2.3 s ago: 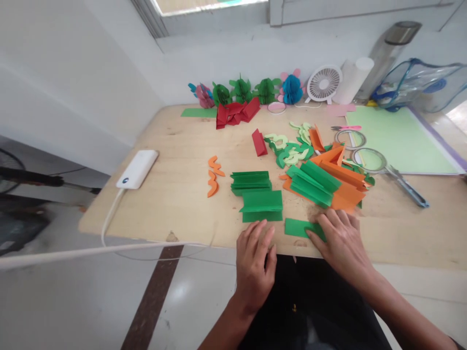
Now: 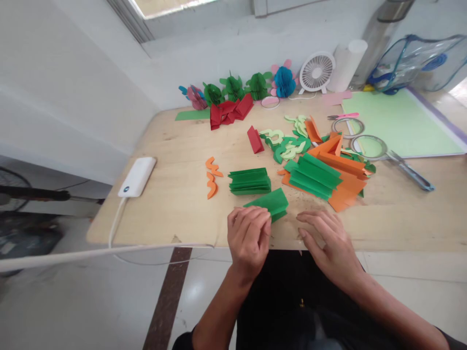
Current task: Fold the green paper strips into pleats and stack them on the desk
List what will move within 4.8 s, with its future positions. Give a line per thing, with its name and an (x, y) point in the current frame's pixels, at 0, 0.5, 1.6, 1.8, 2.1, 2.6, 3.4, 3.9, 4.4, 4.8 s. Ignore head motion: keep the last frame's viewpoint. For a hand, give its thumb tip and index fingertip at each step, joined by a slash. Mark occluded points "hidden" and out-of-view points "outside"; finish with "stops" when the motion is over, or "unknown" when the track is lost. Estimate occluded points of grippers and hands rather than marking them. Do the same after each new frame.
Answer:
folded green paper strip: (268, 206) (288, 219) (290, 222) (292, 226) (291, 228) (298, 227) (304, 225) stops
folded green paper strip: (263, 200) (266, 216) (266, 216) (266, 216) (266, 216) (246, 200) stops
left hand: (267, 219)/(273, 219) (287, 230)/(293, 232) (291, 234)/(297, 232) (287, 231)/(293, 230) (283, 235)/(291, 231) (245, 223)/(256, 213) (292, 238)/(300, 235) (309, 256)/(313, 237) (311, 252)/(311, 231) (311, 251)/(311, 231)
right hand: (303, 230)/(297, 223) (303, 231)/(297, 208) (301, 233)/(298, 209) (304, 234)/(297, 210) (306, 232)/(299, 212) (320, 226)/(315, 211) (324, 237)/(320, 228) (317, 225)/(314, 218) (313, 222)/(312, 216) (311, 220)/(311, 215)

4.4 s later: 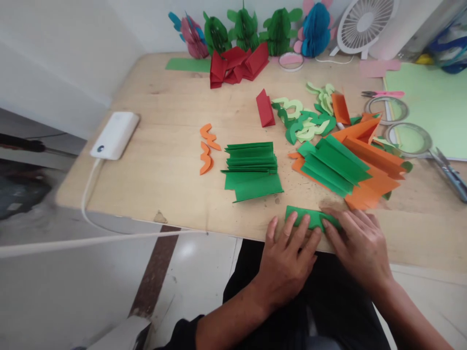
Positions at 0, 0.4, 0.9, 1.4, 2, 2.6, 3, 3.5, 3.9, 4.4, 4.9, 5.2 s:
left hand: (315, 253)/(320, 232) (314, 252)/(319, 232) (312, 252)/(318, 231) (312, 248)/(317, 229) (309, 247)/(316, 230) stops
right hand: (325, 222)/(323, 215) (323, 220)/(322, 213) (322, 219)/(323, 213) (322, 218)/(323, 211) (334, 228)/(334, 216) (331, 253)/(325, 237) (338, 236)/(337, 213) (332, 221)/(327, 204) (330, 219)/(325, 205) (340, 231)/(338, 216) (346, 253)/(343, 235) (326, 251)/(326, 231)

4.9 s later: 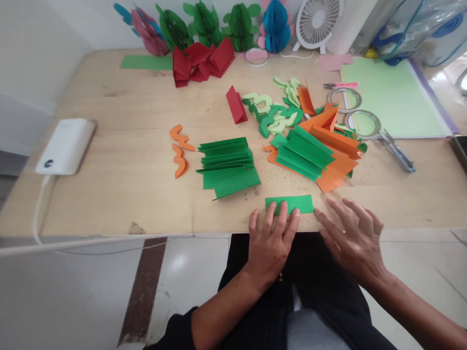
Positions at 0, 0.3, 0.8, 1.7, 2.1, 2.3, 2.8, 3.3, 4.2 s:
folded green paper strip: (289, 204) (290, 205) (290, 205) (307, 144) (314, 148) stops
folded green paper strip: (236, 183) (236, 183) (236, 183) (243, 191) (259, 195) (262, 198) (266, 199) (267, 211) (269, 209)
left hand: (288, 229)/(297, 213) (287, 229)/(296, 214) (257, 240)/(266, 218) (227, 207)/(232, 212) (245, 216)/(250, 216) (238, 215)/(242, 206) (234, 214)/(239, 214) (235, 214)/(241, 215) (246, 213)/(252, 214)
right hand: (322, 229)/(317, 213) (305, 231)/(302, 213) (307, 225)/(303, 209) (300, 179)/(299, 168) (280, 201)/(273, 191) (284, 204)/(278, 203) (291, 209)/(283, 211) (285, 220)/(286, 230) (262, 200)/(265, 211)

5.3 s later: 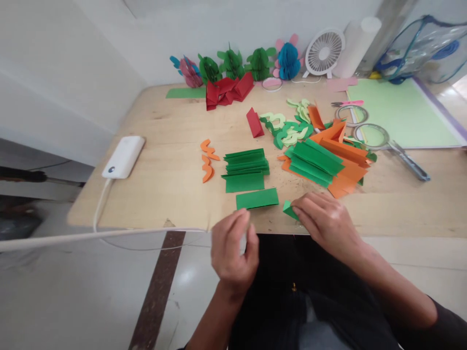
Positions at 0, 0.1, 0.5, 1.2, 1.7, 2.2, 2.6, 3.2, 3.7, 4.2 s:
folded green paper strip: (296, 213) (295, 216) (307, 225) (309, 210) stops
left hand: (249, 226)/(250, 213) (274, 229)/(276, 210) (288, 221)/(294, 206) (291, 215)/(293, 200) (315, 239)/(315, 218) stops
right hand: (297, 209)/(292, 215) (294, 215)/(293, 223) (310, 225)/(306, 224) (324, 222)/(314, 205) (322, 221)/(315, 207) (321, 220)/(314, 207) (325, 222)/(319, 210) (332, 227)/(326, 214) (329, 234)/(323, 217) (344, 237)/(339, 220)

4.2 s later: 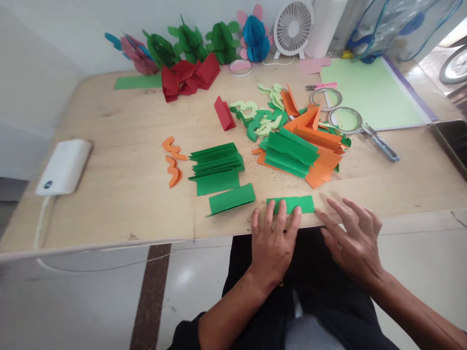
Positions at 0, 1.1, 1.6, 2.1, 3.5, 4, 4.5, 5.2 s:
folded green paper strip: (290, 205) (287, 206) (295, 145) stops
folded green paper strip: (232, 198) (232, 198) (233, 197) (233, 197) (240, 201) (240, 202) (249, 201) (273, 208)
folded green paper strip: hidden hidden hidden hidden hidden hidden (215, 210) (206, 204)
left hand: (293, 229)/(299, 211) (249, 243)/(254, 223) (224, 224)/(229, 212) (216, 218)/(217, 208) (204, 221)/(210, 216) (209, 228)/(214, 224) (194, 229)/(196, 224) (252, 221)/(256, 205)
right hand: (323, 227)/(317, 211) (295, 210)/(296, 198) (307, 157)/(308, 156) (250, 205)/(246, 204) (252, 212)/(249, 207) (246, 210)/(245, 214) (261, 209)/(262, 214) (285, 224)/(288, 230)

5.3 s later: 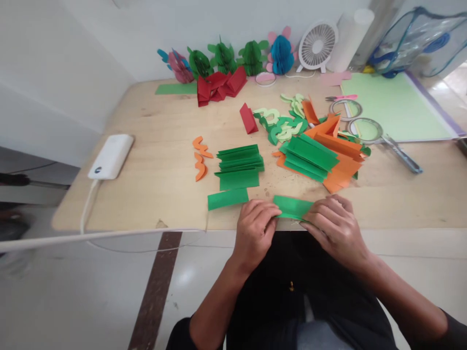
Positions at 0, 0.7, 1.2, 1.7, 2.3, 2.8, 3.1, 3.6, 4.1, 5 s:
left hand: (275, 216)/(284, 214) (295, 232)/(300, 218) (297, 235)/(301, 214) (296, 233)/(301, 212) (295, 232)/(302, 213) (296, 233)/(303, 216) (294, 232)/(303, 216) stops
right hand: (306, 222)/(305, 225) (314, 210)/(310, 205) (312, 209)/(311, 207) (312, 208)/(310, 206) (313, 207)/(309, 207) (314, 207)/(309, 208) (314, 208)/(309, 208) (315, 209)/(310, 209) (314, 222)/(305, 213) (309, 221)/(296, 207)

